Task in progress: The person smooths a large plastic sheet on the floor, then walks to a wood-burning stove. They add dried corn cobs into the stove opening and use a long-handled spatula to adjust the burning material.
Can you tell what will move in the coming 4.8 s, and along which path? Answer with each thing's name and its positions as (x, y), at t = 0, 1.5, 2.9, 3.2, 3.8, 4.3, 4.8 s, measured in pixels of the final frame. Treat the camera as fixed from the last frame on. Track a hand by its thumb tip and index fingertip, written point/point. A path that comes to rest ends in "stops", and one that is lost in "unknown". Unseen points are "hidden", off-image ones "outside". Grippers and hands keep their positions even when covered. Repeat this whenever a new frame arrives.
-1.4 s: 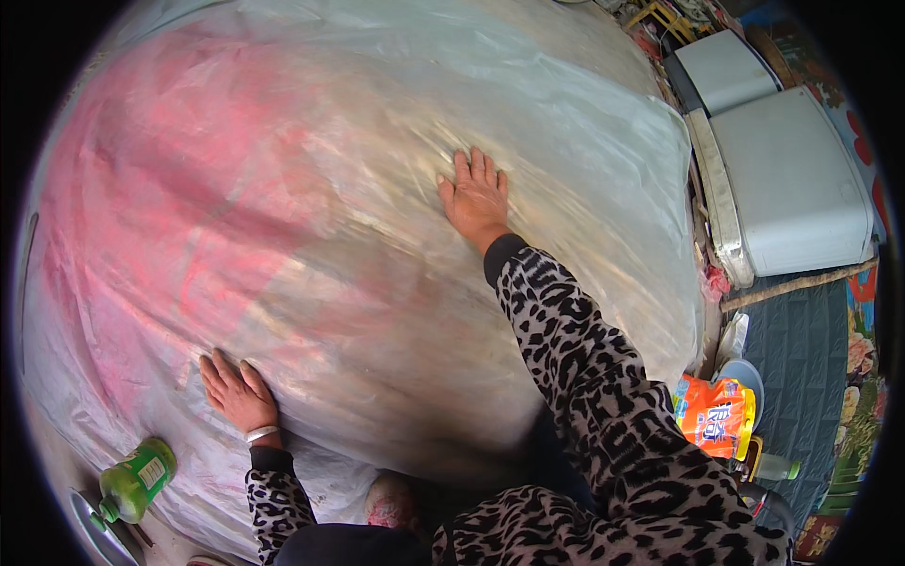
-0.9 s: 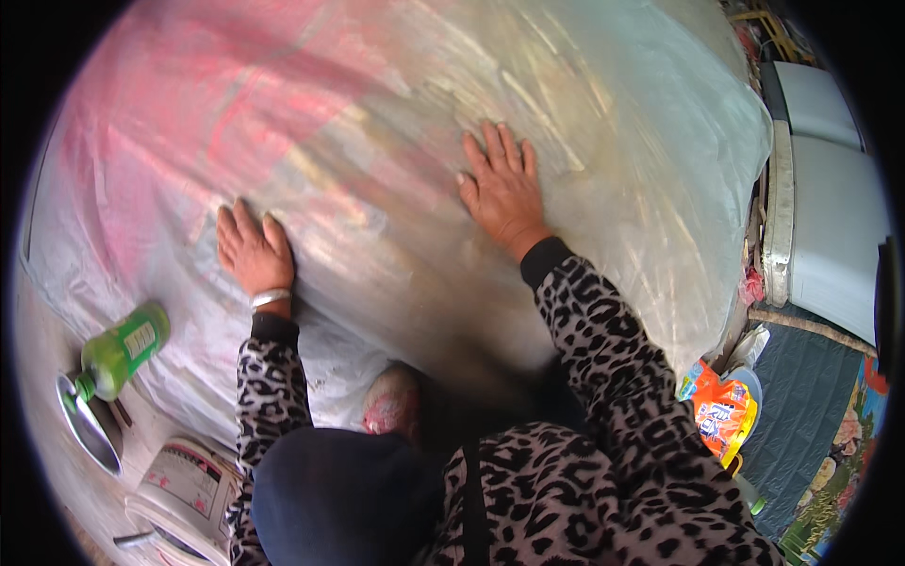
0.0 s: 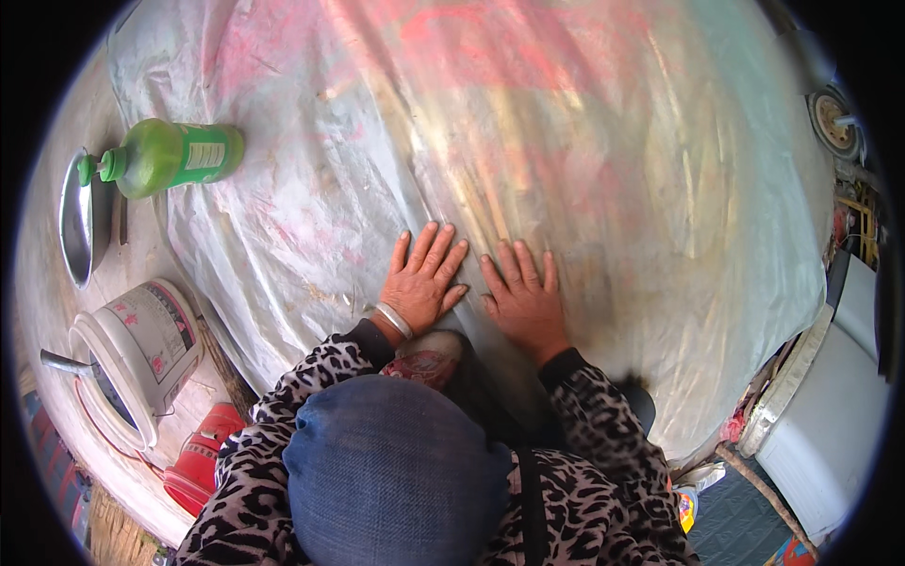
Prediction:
large translucent plastic sheet: (474, 141) (469, 131) (609, 381) (623, 390) (613, 363) (615, 364) (616, 370)
steel wool scrubber: hidden hidden (548, 468) (545, 473) (509, 510) hidden hidden
left hand: (463, 286)/(463, 237) (448, 327)/(448, 292) (634, 312)/(645, 318) (621, 406)/(633, 410) (592, 400)/(603, 400) (615, 387)/(622, 388) (611, 398)/(617, 398)
right hand: (492, 291)/(492, 252) (515, 357)/(515, 330) (537, 485)/(562, 471) (541, 483)/(554, 473) (499, 523)/(520, 519) (446, 543)/(456, 538) (489, 523)/(499, 517)

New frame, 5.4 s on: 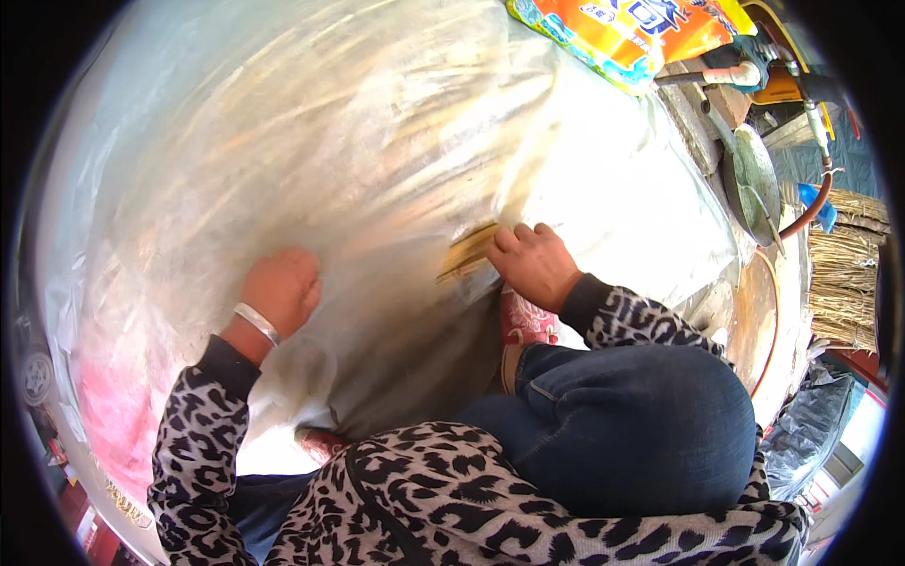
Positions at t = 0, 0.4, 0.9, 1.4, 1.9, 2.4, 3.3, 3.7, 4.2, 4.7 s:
large translucent plastic sheet: (276, 212) (267, 213) (274, 199) (272, 193) (301, 215) (296, 211) (315, 186) (322, 179) (298, 175) (276, 316)
left hand: (310, 282)/(301, 278) (334, 301)/(327, 279) (298, 415)/(288, 383) (302, 417)/(289, 380) (296, 414)/(284, 373) (279, 407)/(268, 366) (264, 396)/(254, 355) (261, 391)/(252, 352) (264, 394)/(251, 356) (299, 426)/(285, 393)
right hand: (504, 261)/(499, 253) (505, 286)/(487, 264) (507, 321)/(518, 314) (505, 319)/(516, 313) (504, 315)/(517, 313) (481, 259)/(469, 236) (454, 271)/(441, 250) (463, 235)/(451, 200) (482, 293)/(465, 264) (506, 323)/(516, 318)

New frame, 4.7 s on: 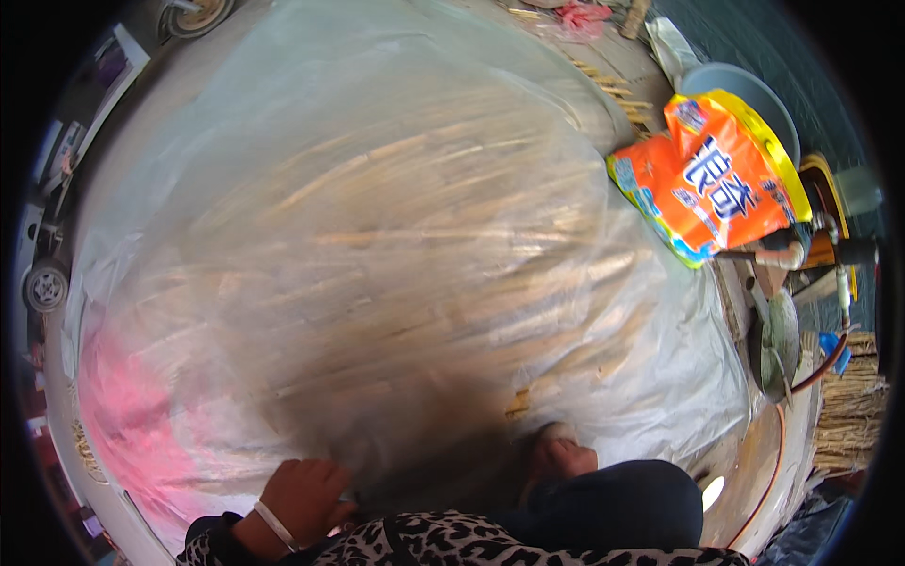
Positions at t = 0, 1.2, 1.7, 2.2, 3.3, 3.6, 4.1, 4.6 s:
left hand: (350, 508)/(345, 478) outside outside unknown
right hand: (540, 458)/(550, 456) (558, 453)/(570, 448) (633, 540)/(633, 525) (636, 565)/(638, 534) outside/(153, 534) (46, 387)/(42, 365) unknown

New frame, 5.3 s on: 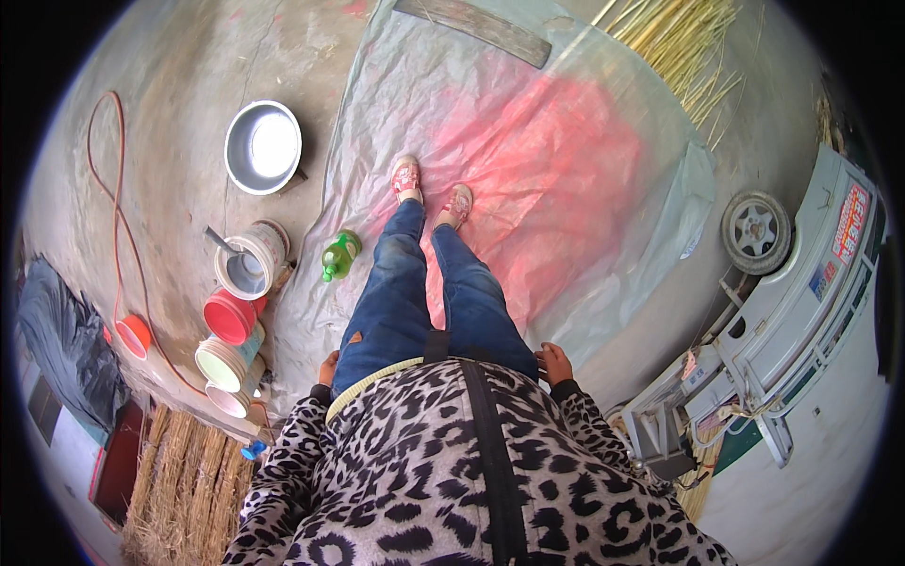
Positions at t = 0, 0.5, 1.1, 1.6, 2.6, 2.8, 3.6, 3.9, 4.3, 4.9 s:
left hand: (345, 359)/(343, 350) (345, 351)/(345, 343) (317, 323)/(317, 315) (313, 308)/(311, 300) (296, 216)/(297, 219) (309, 204)/(314, 205) (401, 195)/(398, 200) (414, 178)/(414, 188) (405, 155)/(405, 168) (449, 163)/(450, 175)
right hand: (541, 346)/(539, 343) (534, 308)/(533, 307) (516, 280)/(517, 279) (544, 261)/(541, 262) (565, 239)/(562, 244) (555, 237)/(553, 244) (619, 231)/(612, 234) (627, 230)/(620, 232) (645, 175)/(640, 177) (654, 139)/(650, 144)

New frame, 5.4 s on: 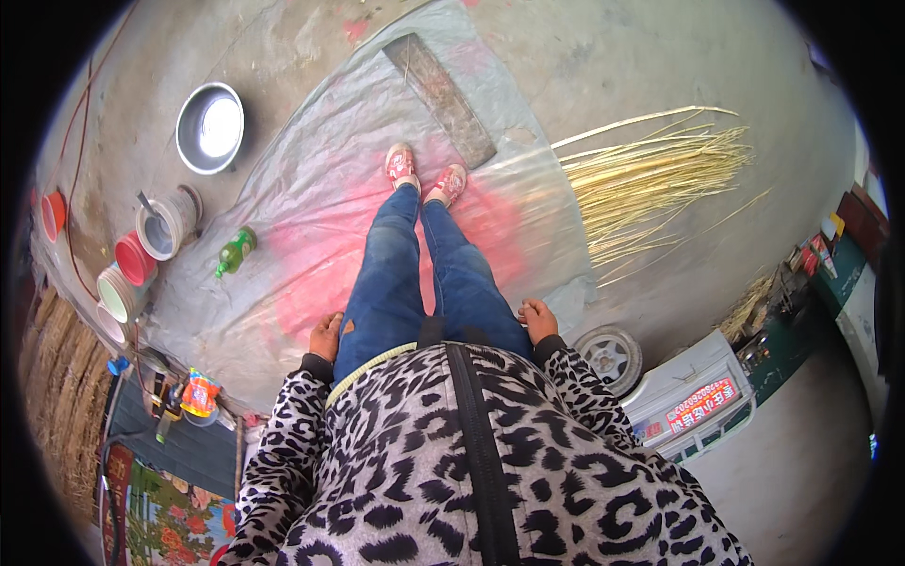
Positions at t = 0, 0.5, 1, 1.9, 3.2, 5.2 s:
left hand: (336, 311)/(340, 311) (334, 313)/(340, 313) (366, 351)/(374, 348) (424, 361)/(420, 341) (401, 273)/(395, 268) outside
right hand: (522, 302)/(520, 300) (519, 282)/(517, 278) (510, 271)/(509, 268) (578, 250)/(575, 246) (613, 300)/(608, 298) (748, 195)/(740, 198)

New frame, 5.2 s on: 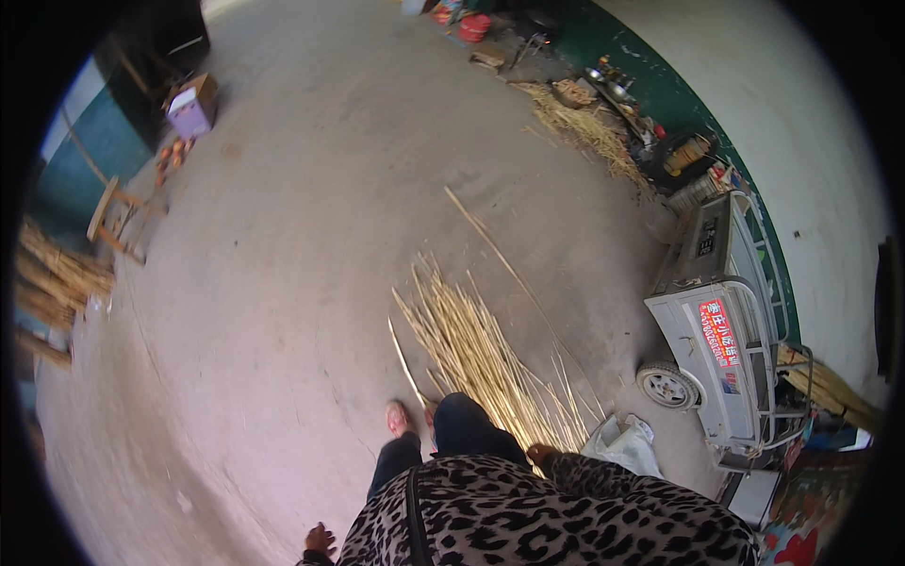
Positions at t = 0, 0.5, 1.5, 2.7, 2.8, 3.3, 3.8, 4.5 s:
left hand: (318, 520)/(326, 526) (286, 343)/(287, 349) (282, 126)/(280, 136) (388, 24)/(384, 29) (400, 29)/(397, 34) (427, 31)/(425, 36) outside/(442, 0) (501, 41)/(494, 42)
right hand: (522, 457)/(526, 459) (470, 378)/(472, 377) (460, 158)/(464, 166) (503, 71)/(505, 78) (507, 75)/(508, 81) (525, 42)/(527, 46) (526, 27)/(527, 32) (533, 40)/(535, 43)

